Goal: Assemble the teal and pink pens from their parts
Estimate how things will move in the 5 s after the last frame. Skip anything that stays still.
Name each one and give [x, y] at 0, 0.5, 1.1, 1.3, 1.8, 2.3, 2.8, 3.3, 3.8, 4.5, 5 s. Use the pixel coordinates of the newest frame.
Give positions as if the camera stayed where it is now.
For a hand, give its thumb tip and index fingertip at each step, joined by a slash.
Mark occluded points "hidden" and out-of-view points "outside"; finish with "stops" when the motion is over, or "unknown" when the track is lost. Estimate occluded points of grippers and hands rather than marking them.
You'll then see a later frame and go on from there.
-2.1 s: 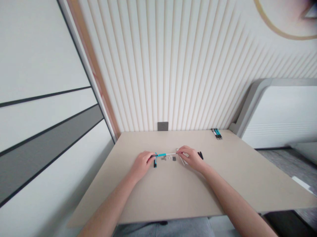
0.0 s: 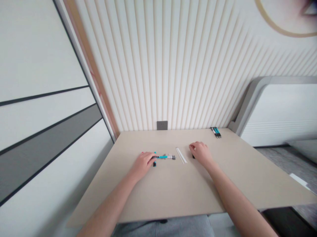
black pen grip: [193, 157] [194, 157] [191, 151] [191, 151] [181, 151] [180, 153] [175, 158] [173, 158] stops
right hand: [190, 146]/[190, 148] [193, 150]/[195, 154] [189, 152]/[188, 149] [190, 152]/[190, 152] [183, 153]/[178, 151] [181, 155]/[177, 153] [175, 160]/[171, 157] [173, 160]/[169, 154] [174, 159]/[172, 157] [175, 156]/[175, 160] [175, 156]/[175, 159]

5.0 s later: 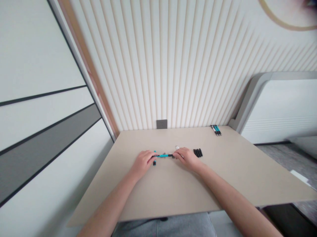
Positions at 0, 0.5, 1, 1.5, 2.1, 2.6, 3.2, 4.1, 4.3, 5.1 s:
silver pen tip: hidden hidden hidden hidden [165, 156] [179, 148] [175, 149] [174, 150] [174, 151] [176, 153]
left hand: [156, 158]/[158, 156] [155, 156]/[155, 155] [154, 156]/[155, 155] [153, 156]/[153, 155] [151, 154]/[152, 153] [151, 155]/[152, 154] [151, 155]/[152, 154] [152, 155]/[152, 154] [152, 155]/[153, 155] [155, 158]/[155, 157]
right hand: [174, 155]/[174, 158] [174, 156]/[172, 155] [173, 157]/[172, 157] [175, 154]/[174, 161] [166, 159]/[165, 159] [179, 150]/[178, 150] [177, 151]/[176, 149] [178, 150]/[176, 149] [176, 152]/[175, 152] [176, 153]/[176, 158]

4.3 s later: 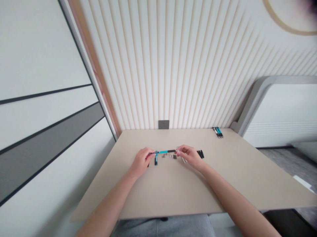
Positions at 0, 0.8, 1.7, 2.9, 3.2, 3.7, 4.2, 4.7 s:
black pen grip: [171, 151] [173, 154] [174, 155] [173, 154] [174, 154] [174, 156] stops
right hand: [178, 152]/[177, 152] [178, 154]/[177, 158] [177, 158]/[175, 156] [178, 155]/[178, 156] [179, 153]/[180, 161] [178, 157]/[178, 161] [177, 158]/[174, 156] [176, 159]/[173, 157]

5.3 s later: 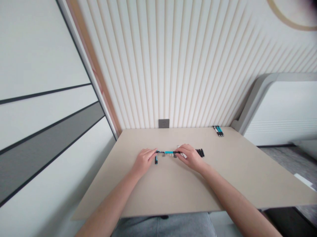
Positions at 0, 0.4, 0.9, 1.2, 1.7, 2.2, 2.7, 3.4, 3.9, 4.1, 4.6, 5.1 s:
teal pen barrel: [165, 152] [165, 151] [165, 151] [165, 150] [165, 150] [165, 153] [167, 149] [228, 132] [222, 128] stops
black pen grip: [176, 152] [176, 151] [176, 152] [176, 151] [176, 151] [175, 153] [177, 149] [233, 137] [224, 133] [224, 133] [224, 133] hidden
left hand: [156, 155]/[159, 150] [155, 153]/[157, 150] [156, 155]/[159, 153] [155, 153]/[157, 149] [156, 154]/[158, 151] [157, 155]/[158, 151] [155, 153]/[157, 150] [157, 155]/[159, 154] [156, 155]/[158, 154] [156, 155]/[158, 154] [156, 154]/[157, 154] [150, 154]/[152, 150]
right hand: [177, 155]/[175, 153] [177, 154]/[175, 152] [177, 154]/[174, 153] [176, 153]/[174, 152] [175, 154]/[173, 153] [176, 154]/[174, 153] [179, 150]/[177, 149] [233, 138]/[233, 139] [226, 133]/[226, 134] [227, 135]/[227, 134] [226, 135]/[226, 134] [212, 135]/[210, 133]

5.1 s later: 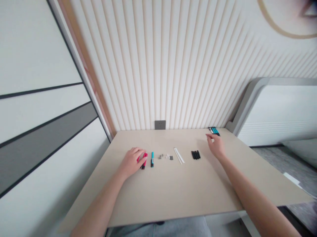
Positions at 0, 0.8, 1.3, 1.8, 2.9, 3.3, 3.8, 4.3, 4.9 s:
teal pen barrel: [153, 159] [153, 159] [152, 155] [153, 153] [154, 154] [155, 155] [156, 158] [159, 160] [159, 162]
left hand: [146, 157]/[147, 153] [152, 167]/[155, 159] [151, 160]/[154, 156] [151, 162]/[155, 154] [149, 162]/[156, 158] [150, 159]/[156, 154] [151, 161]/[156, 159] [154, 162]/[158, 160] [155, 165]/[159, 163]
right hand: [208, 137]/[206, 135] [175, 154]/[173, 153] [176, 155]/[179, 157] [174, 155]/[172, 154] [171, 159]/[172, 156] [171, 159]/[172, 156] [171, 158]/[172, 157] [168, 160]/[167, 160] [166, 164]/[165, 162]

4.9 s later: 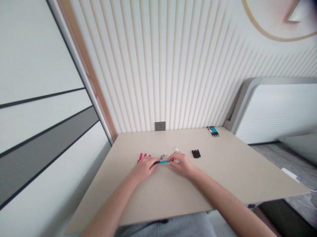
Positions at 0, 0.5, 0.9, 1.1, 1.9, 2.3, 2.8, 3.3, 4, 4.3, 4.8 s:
teal pen barrel: [161, 162] [158, 156] [159, 157] [159, 158] [159, 158] [160, 158] [161, 161] [158, 156] [158, 158] [157, 158] [155, 160]
white ink refill: hidden [178, 152] [176, 152] [175, 149] [175, 151] [171, 155] [170, 156] [170, 155] [170, 156] [169, 157] [172, 160]
left hand: [157, 165]/[161, 163] [156, 160]/[157, 158] [156, 161]/[157, 159] [156, 161]/[157, 159] [156, 162]/[158, 160] [156, 161]/[158, 160] [157, 163]/[159, 162] [154, 159]/[155, 158] [155, 161]/[157, 160] stops
right hand: [168, 163]/[167, 162] [179, 153]/[180, 156] [180, 154]/[181, 158] [180, 152]/[179, 155] [175, 152]/[172, 150] [174, 155]/[174, 156] [171, 159]/[170, 159] [175, 157]/[173, 156] [174, 157]/[173, 158] [173, 159]/[173, 160] [181, 159]/[180, 161]

